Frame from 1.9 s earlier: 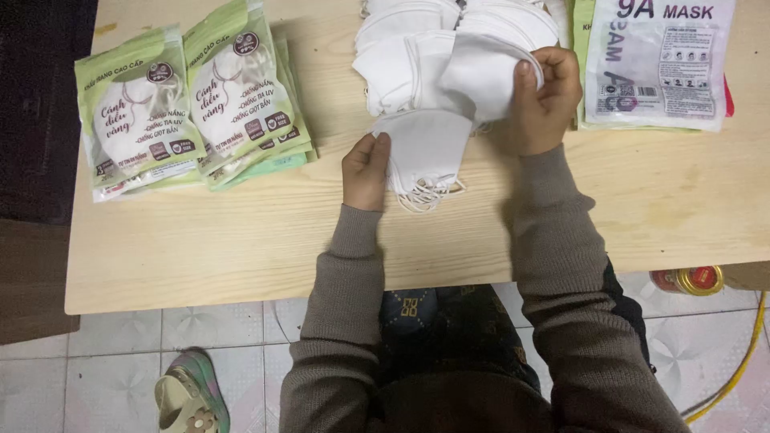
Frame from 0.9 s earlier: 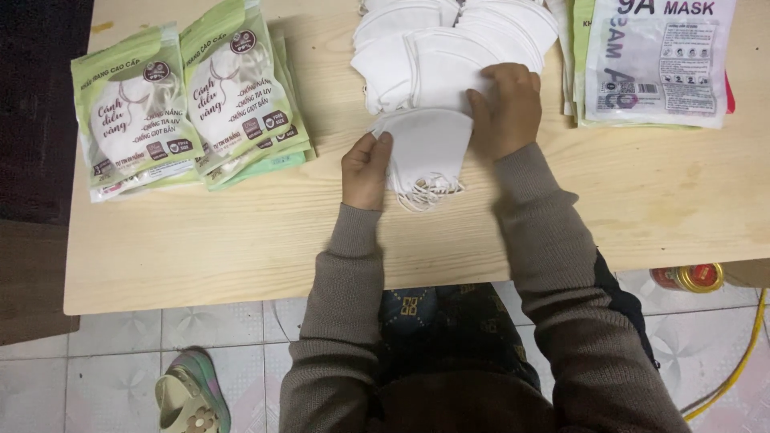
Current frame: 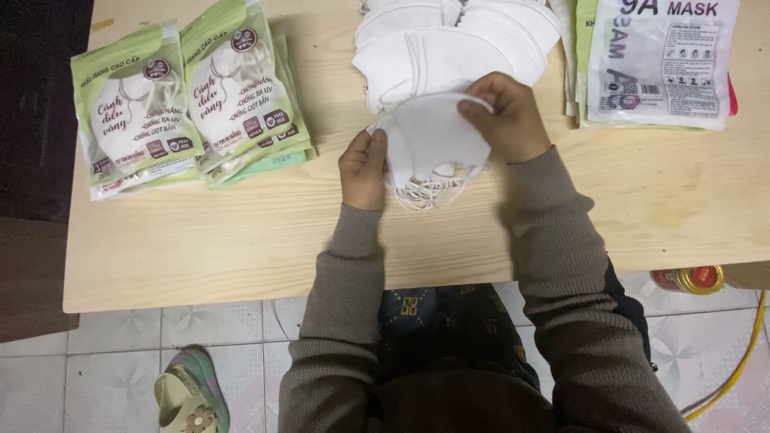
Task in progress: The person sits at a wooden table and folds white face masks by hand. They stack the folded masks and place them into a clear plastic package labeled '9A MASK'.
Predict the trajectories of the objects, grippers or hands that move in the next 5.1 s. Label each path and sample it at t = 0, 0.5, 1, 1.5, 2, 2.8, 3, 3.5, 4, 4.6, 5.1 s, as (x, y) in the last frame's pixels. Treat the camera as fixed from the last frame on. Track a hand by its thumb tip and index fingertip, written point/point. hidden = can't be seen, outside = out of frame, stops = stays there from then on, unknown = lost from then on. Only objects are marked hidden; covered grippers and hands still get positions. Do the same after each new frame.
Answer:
stack of white face masks: (421, 168) (425, 154) (426, 147) (422, 149) (423, 161) (424, 147) (423, 147) (421, 150) (425, 151) (428, 149) (432, 151)
white face mask: hidden (460, 63) (461, 69) (481, 60) (425, 137) hidden hidden hidden hidden hidden hidden
white face mask: hidden hidden hidden hidden (455, 62) (452, 67) (455, 68) (466, 77) (425, 138) hidden hidden
left hand: (380, 133)/(388, 149) (383, 143)/(387, 134) (384, 136)/(392, 133) (382, 135)/(392, 139) (378, 132)/(385, 121) (382, 134)/(387, 122) (383, 135)/(388, 122) (381, 136)/(388, 128) (381, 141)/(384, 138) (387, 143)/(369, 111) (390, 143)/(396, 129)
right hand: (461, 106)/(467, 104) (440, 114)/(447, 109) (479, 91)/(493, 67) (506, 68)/(515, 63) (448, 129)/(456, 126) (475, 95)/(489, 71) (477, 94)/(493, 68) (489, 85)/(499, 66) (444, 136)/(453, 121) (450, 125)/(457, 105) (433, 133)/(439, 111)

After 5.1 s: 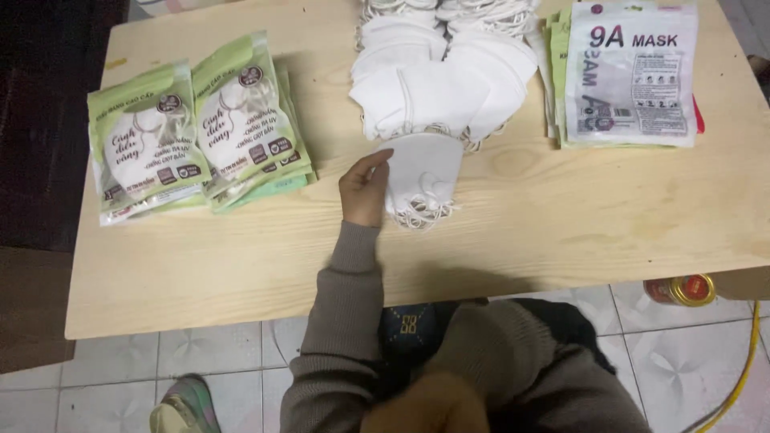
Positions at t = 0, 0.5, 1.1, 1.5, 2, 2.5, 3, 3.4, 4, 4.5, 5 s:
stack of white face masks: (423, 172) (421, 173) (421, 174) (418, 188) (421, 181) (418, 176) (414, 185) (413, 176) (410, 169) (412, 184) (409, 172)
white face mask: (448, 94) (443, 94) (469, 79) (423, 158) hidden hidden hidden hidden hidden hidden hidden
white face mask: hidden hidden hidden (439, 90) (441, 98) (457, 87) (415, 155) (412, 157) hidden hidden hidden
white face mask: hidden hidden hidden hidden hidden hidden (435, 90) (435, 90) (440, 99) (422, 150) (410, 158)
left hand: (384, 165)/(389, 152) (390, 165)/(392, 155) (389, 168)/(392, 158) (374, 160)/(383, 160) (385, 162)/(390, 165) (377, 162)/(374, 147) (365, 153)/(371, 144) (374, 157)/(374, 144) (369, 159)/(376, 151) (369, 157)/(382, 151) (367, 159)/(370, 149)
right hand: (423, 155)/(427, 135) (459, 109)/(480, 73) (502, 77)/(504, 77) (448, 135)/(450, 127) (459, 115)/(476, 85) (487, 83)/(491, 87) (443, 134)/(445, 132) (440, 116)/(445, 117) (469, 91)/(474, 96) (454, 126)/(455, 126) (432, 139)/(435, 132)

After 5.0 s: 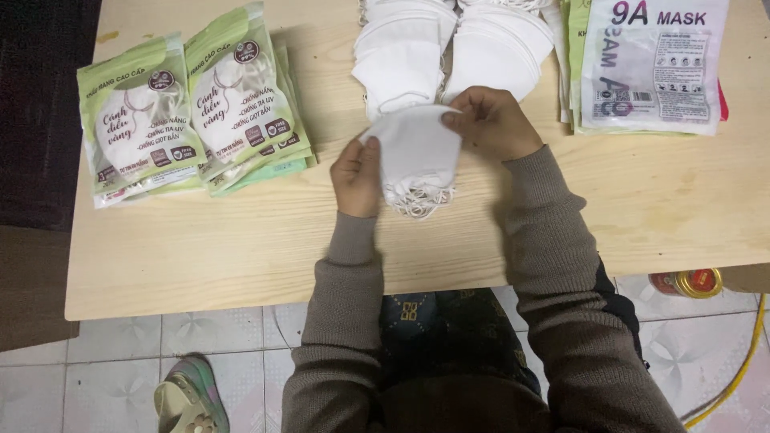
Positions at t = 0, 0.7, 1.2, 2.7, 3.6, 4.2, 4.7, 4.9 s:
stack of white face masks: (415, 156) (360, 142) (403, 149) (406, 162) (413, 148) (409, 150) (414, 158) (416, 158)
bunch of white face masks: hidden (419, 161) (459, 79) (458, 66) stops
white face mask: hidden hidden hidden hidden (461, 85) (479, 71) (418, 147) (417, 151)
left hand: (370, 143)/(374, 132) (318, 140)/(320, 121) (358, 139)/(365, 132) (372, 139)/(369, 164) (375, 139)/(383, 134) (372, 140)/(379, 146) (374, 142)/(378, 133) (379, 142)/(383, 130)
right hand: (440, 122)/(443, 115) (415, 172)/(419, 126) (466, 100)/(496, 48) (462, 101)/(469, 94) (474, 104)/(493, 68) (499, 70)/(520, 67) (433, 141)/(438, 124) (428, 144)/(433, 127)

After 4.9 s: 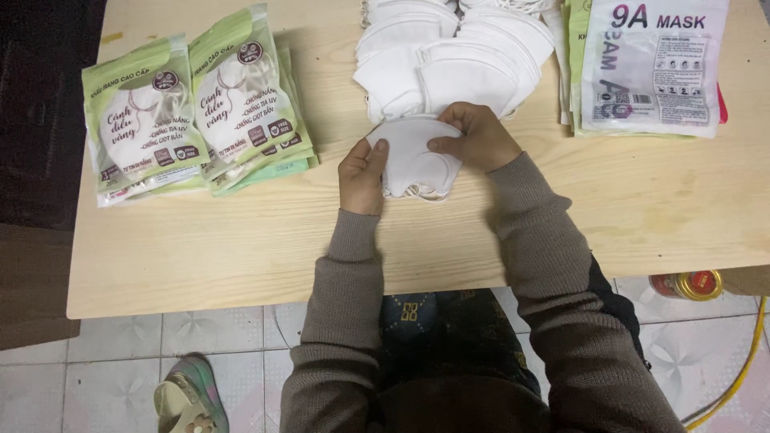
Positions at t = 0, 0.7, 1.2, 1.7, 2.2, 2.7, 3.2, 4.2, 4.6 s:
white face mask: (460, 84) (458, 89) (463, 94) (421, 137) (419, 148) hidden hidden hidden hidden
white face mask: hidden hidden hidden hidden (457, 85) (456, 93) (456, 94) (500, 81) (496, 97)
right hand: (430, 145)/(435, 128) (479, 104)/(492, 81) (480, 94)/(497, 74) (435, 133)/(443, 117) (429, 139)/(435, 124) (473, 107)/(492, 82) (496, 93)/(489, 93) (541, 65)/(552, 60) (522, 83)/(532, 62)

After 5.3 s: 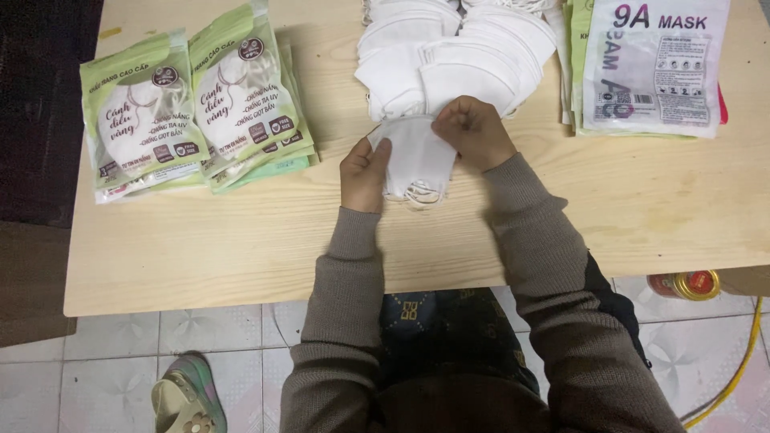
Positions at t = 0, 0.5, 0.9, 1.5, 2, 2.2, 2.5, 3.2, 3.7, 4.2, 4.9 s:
white face mask: (452, 84) (453, 94) (471, 82) (426, 145) hidden hidden hidden hidden hidden hidden hidden
white face mask: hidden hidden hidden hidden (454, 90) (456, 92) (467, 84) (424, 150) hidden hidden hidden
left hand: (385, 142)/(386, 131) (386, 143)/(390, 131) (384, 142)/(388, 131) (377, 141)/(384, 135) (394, 149)/(393, 125) (395, 149)/(394, 126) (389, 147)/(386, 126) (378, 139)/(385, 131) (398, 151)/(395, 128) stops
right hand: (436, 126)/(438, 122) (484, 99)/(489, 83) (511, 70)/(506, 75) (447, 117)/(448, 109) (465, 95)/(471, 91) (471, 106)/(489, 73) (495, 78)/(497, 80) (440, 132)/(442, 128) (480, 90)/(490, 79) (490, 95)/(503, 72) (506, 79)/(505, 80)

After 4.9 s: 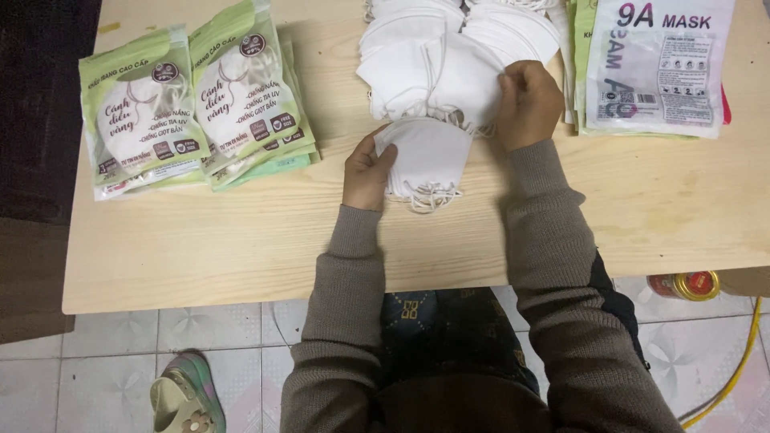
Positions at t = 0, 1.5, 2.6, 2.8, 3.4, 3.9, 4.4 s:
white face mask: (469, 82) (473, 84) (425, 149) hidden hidden hidden hidden
left hand: (394, 147)/(390, 125) (396, 147)/(390, 126) (398, 142)/(395, 128) (384, 138)/(377, 125) (354, 130)/(380, 120) (360, 131)/(389, 119) (394, 131)/(404, 129)
right hand: (508, 76)/(507, 77) (505, 75)/(516, 86) (440, 131)/(443, 115) (461, 133)/(435, 108) (427, 167)/(427, 144) (414, 166)/(425, 148) (432, 182)/(422, 141)

